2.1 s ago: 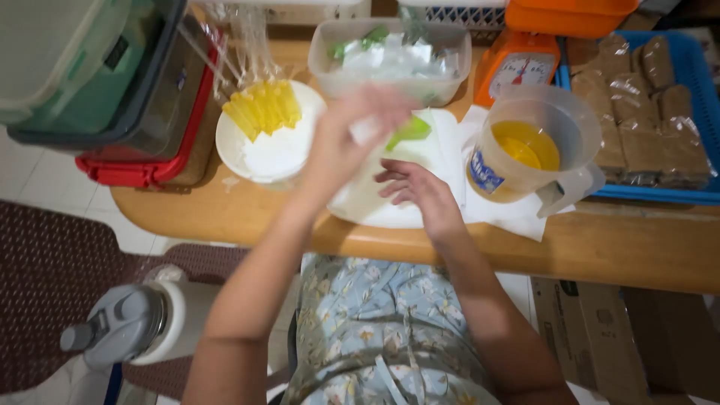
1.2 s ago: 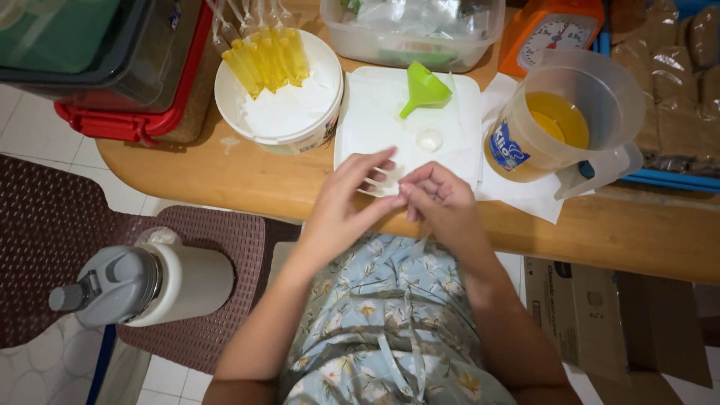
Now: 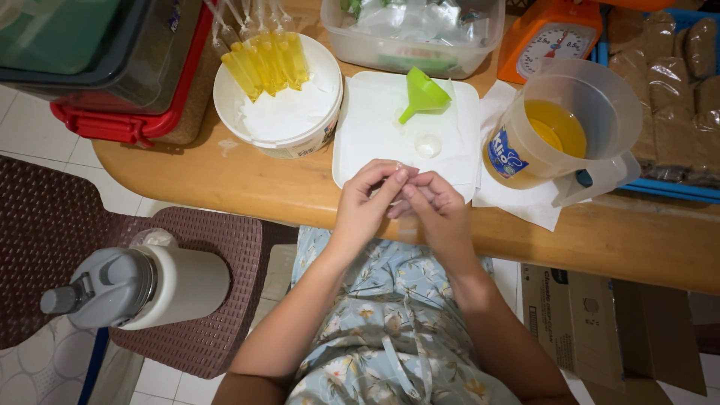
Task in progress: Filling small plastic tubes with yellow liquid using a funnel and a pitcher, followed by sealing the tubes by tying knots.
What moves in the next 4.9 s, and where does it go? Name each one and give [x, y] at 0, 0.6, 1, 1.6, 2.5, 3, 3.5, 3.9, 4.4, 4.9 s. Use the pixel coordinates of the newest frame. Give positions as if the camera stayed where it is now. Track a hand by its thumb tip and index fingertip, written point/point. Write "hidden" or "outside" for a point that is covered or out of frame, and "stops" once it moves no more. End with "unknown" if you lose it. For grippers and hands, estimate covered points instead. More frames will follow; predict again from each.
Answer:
green plastic funnel: [424, 94] [421, 90] [420, 87] [429, 82] [430, 99] [427, 104] [416, 113] [415, 122] [407, 129] [396, 140]
clear plastic tube bag: [403, 186] [387, 175] [384, 174] [381, 163] [384, 162] [385, 164] [387, 174] [387, 176] [390, 192] hidden
left hand: [406, 172]/[413, 171] [385, 159]/[395, 158] [390, 162]/[389, 163] [387, 155]/[388, 149] [390, 154]/[389, 145] [391, 156]/[391, 147] [395, 164]/[398, 157] [394, 156]/[405, 155] [405, 163]/[408, 152] [392, 159]/[397, 149]
right hand: [408, 187]/[400, 185] [428, 105]/[445, 75] [432, 103]/[439, 91] [447, 113]/[462, 98] [454, 131]/[468, 118] [449, 136]/[462, 123] [443, 143]/[450, 127] [440, 147]/[441, 131] [436, 148]/[428, 144] [428, 161]/[421, 147]

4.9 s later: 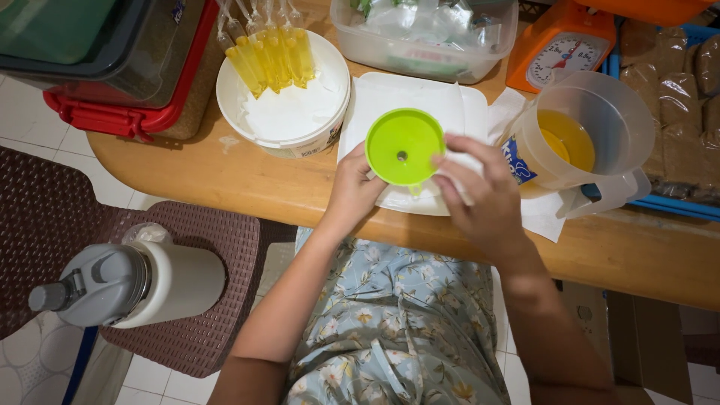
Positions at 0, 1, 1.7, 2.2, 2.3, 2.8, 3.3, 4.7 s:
green plastic funnel: [405, 146] [408, 150] [409, 155] [412, 156] [412, 156] [413, 156] [418, 150] [421, 152]
small clear measuring cup: hidden [425, 140] [412, 157] [415, 159] [414, 159] [415, 159] [415, 151] [417, 153]
left hand: [400, 165]/[405, 155] [392, 173]/[398, 174] [399, 174]/[404, 175] [402, 175]/[405, 177] [400, 175]/[405, 177] [401, 176]/[405, 179] [403, 174]/[409, 175] [404, 176]/[412, 176]
right hand: [440, 170]/[434, 157] [421, 163]/[427, 111] [416, 176]/[403, 135] [416, 175]/[406, 144] [415, 177]/[406, 143] [415, 181]/[407, 140] [651, 186]/[681, 180] [696, 166]/[674, 198]

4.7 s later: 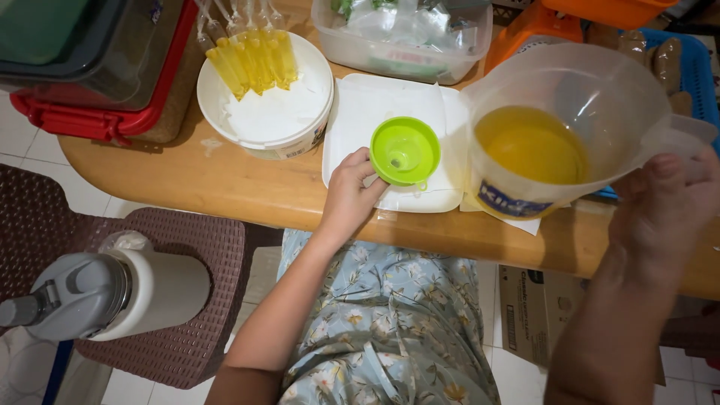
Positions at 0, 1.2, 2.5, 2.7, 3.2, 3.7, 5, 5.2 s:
translucent pitcher with blue label: [557, 133] [510, 146] [517, 143] [516, 143] [520, 146] [521, 145] [525, 140] [526, 134]
right hand: [659, 157]/[641, 188] [605, 146]/[611, 116] [610, 139]/[637, 104] [608, 137]/[628, 101] [613, 141]/[634, 109] [609, 143]/[636, 109] [621, 133]/[642, 103] [625, 128]/[624, 97]

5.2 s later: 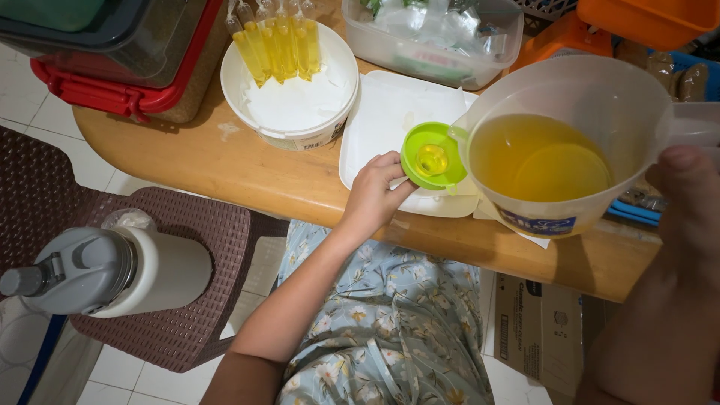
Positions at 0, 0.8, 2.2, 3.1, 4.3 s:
green plastic funnel: [434, 156] [438, 150] [442, 136] [440, 149] [436, 150]
translucent pitcher with blue label: [562, 143] [570, 145] [584, 173] [591, 145] [635, 150]
small clear measuring cup: [432, 159] [435, 153] [438, 141] [437, 153] [436, 154]
left hand: [420, 179]/[423, 177] [424, 176]/[425, 175] [426, 164]/[429, 168] [425, 175]/[432, 172] [422, 173]/[431, 172]
right hand: [661, 145]/[660, 115] [684, 155]/[667, 157] [689, 193]/[671, 172] [611, 191]/[608, 194] [464, 165]/[444, 128]

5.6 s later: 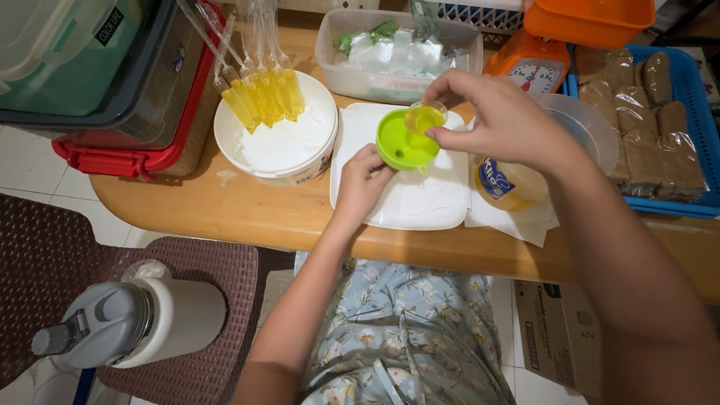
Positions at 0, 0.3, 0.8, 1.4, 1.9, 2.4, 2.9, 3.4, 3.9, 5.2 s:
green plastic funnel: [407, 138] [405, 133] [402, 131] [402, 121] [404, 125] [406, 126] [406, 128] stops
small clear measuring cup: [424, 118] [426, 108] [425, 98] [424, 92] [425, 94] [423, 96] hidden hidden hidden hidden
left hand: [398, 165]/[404, 161] [398, 159]/[402, 157] [397, 158]/[400, 155] [395, 151]/[400, 147] [398, 154]/[402, 149] [400, 154]/[404, 150] [400, 156]/[403, 152] stops
right hand: [433, 135]/[429, 105] [431, 126]/[428, 97] [430, 118]/[426, 82] [430, 109]/[422, 74] [434, 110]/[417, 73] [434, 101]/[407, 70] [441, 93]/[405, 68] [436, 81]/[401, 73] [439, 83]/[397, 75] [447, 86]/[405, 75]

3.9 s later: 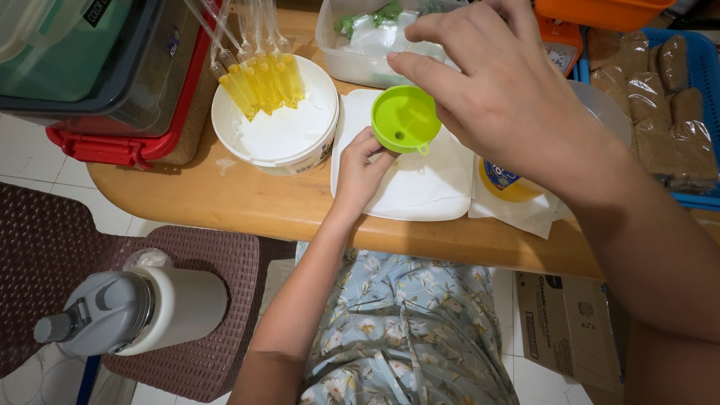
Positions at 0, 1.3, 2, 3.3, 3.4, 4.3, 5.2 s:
green plastic funnel: [406, 118] [407, 119] [407, 118] [406, 118] [406, 118] [402, 119] [405, 102]
left hand: [398, 149]/[404, 144] [399, 148]/[404, 145] [398, 148]/[404, 144] [399, 149]/[403, 145] [399, 149]/[404, 144] [398, 148]/[403, 142] [397, 134]/[402, 131]
right hand: [445, 67]/[401, 59] [453, 71]/[409, 59] [441, 67]/[407, 59] [445, 76]/[418, 66] [447, 74]/[420, 65] [428, 96]/[404, 80] [448, 95]/[455, 33]

